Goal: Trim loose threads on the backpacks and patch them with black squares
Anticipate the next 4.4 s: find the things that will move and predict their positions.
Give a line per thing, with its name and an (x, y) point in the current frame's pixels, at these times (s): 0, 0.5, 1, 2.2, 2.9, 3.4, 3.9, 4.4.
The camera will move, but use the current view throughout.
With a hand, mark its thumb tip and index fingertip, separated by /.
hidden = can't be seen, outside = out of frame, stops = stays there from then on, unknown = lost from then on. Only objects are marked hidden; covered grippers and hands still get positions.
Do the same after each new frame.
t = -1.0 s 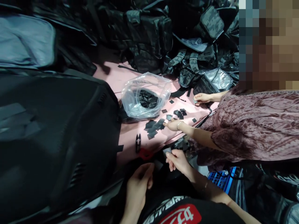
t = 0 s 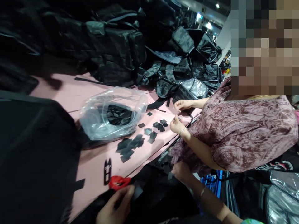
stack of black fabric squares: (147, 180) (146, 183) (150, 176) (149, 178) (148, 181) (152, 175) (154, 179) (166, 178)
black fabric square: (137, 191) (140, 187) (129, 189) (141, 183) (143, 185) (127, 197) (136, 192) (148, 189)
left hand: (136, 189)/(132, 190) (140, 190)/(140, 191) (126, 189)/(127, 187) (141, 185)/(140, 187) (140, 185)/(138, 187) (114, 186)/(131, 178) (124, 182)/(142, 168) (138, 176)/(157, 166)
right hand: (172, 172)/(173, 173) (136, 196)/(139, 189) (149, 177)/(147, 179) (144, 181)/(146, 179) (148, 176)/(145, 180) (154, 171)/(151, 171) (152, 184)/(147, 175) (160, 180)/(161, 180)

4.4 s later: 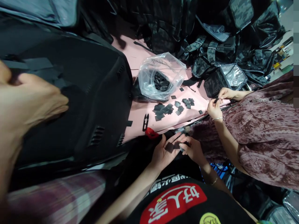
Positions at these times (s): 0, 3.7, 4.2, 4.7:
stack of black fabric squares: (185, 146) hidden (173, 133) (171, 135)
black fabric square: hidden hidden (165, 133) (159, 136)
right hand: (181, 145)/(180, 146) (158, 103)/(156, 99) (166, 132)/(166, 136) (169, 139)/(167, 143)

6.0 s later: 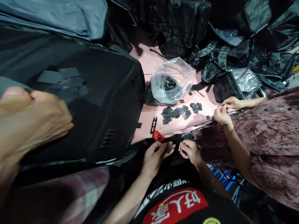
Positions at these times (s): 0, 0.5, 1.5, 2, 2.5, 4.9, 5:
stack of black fabric squares: (183, 149) (187, 149) (184, 147) (182, 150) (184, 147) (180, 140) (180, 139)
black fabric square: hidden (176, 114) (179, 146) (175, 150) hidden hidden hidden
left hand: (168, 144)/(165, 149) (175, 110)/(174, 114) (176, 142)/(174, 144) (174, 150)/(175, 148) (168, 146)/(169, 145) (111, 185)/(114, 180) (107, 187)/(114, 173)
right hand: (181, 143)/(181, 150) (190, 140)/(185, 146) (181, 146)/(181, 152) (174, 150)/(179, 154) (179, 151)/(180, 145) (178, 140)/(177, 137) (178, 140)/(177, 134)

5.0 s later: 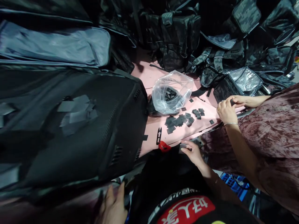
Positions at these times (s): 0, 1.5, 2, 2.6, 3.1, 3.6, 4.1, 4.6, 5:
stack of black fabric squares: (185, 147) (189, 150) (187, 155) (181, 159) (186, 157) (186, 157) (188, 157) (185, 154) (187, 158)
black fabric square: hidden hidden (173, 165) (171, 157) (168, 158) (177, 161) (168, 158) (174, 159) (171, 159)
left hand: (120, 202)/(126, 187) (138, 177)/(139, 174) (173, 163)/(174, 165) (170, 168)/(169, 159) (170, 159)/(168, 157) (178, 160)/(177, 156) (167, 156)/(166, 159) (175, 160)/(173, 160) (172, 159)/(171, 157)
right hand: (183, 149)/(181, 143) (190, 146)/(187, 145) (185, 151)/(181, 154) (178, 158)/(178, 164) (187, 153)/(183, 154) (187, 155)/(184, 161) (189, 151)/(183, 152) (185, 151)/(181, 154) (185, 159)/(183, 150)

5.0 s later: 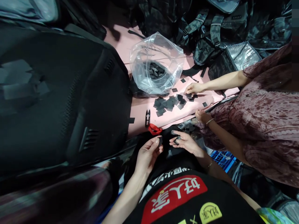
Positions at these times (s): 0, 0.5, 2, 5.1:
stack of black fabric squares: (177, 140) (174, 140) (181, 136) (189, 139)
left hand: (160, 141)/(160, 139) (163, 144)/(162, 139) (142, 152)/(140, 153) (155, 102)/(156, 103)
right hand: (175, 140)/(173, 132) (175, 135)/(171, 137) (178, 136)/(175, 134) (192, 132)/(187, 133)

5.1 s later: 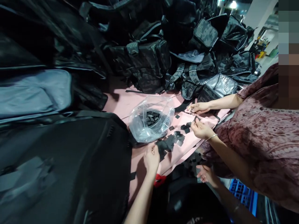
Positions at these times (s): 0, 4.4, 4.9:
stack of black fabric squares: (199, 176) (174, 181) (174, 197)
left hand: (157, 147)/(158, 146) (153, 215)/(153, 202) (157, 211)/(161, 209)
right hand: (200, 166)/(196, 168) (167, 187)/(167, 187) (167, 206)/(174, 207)

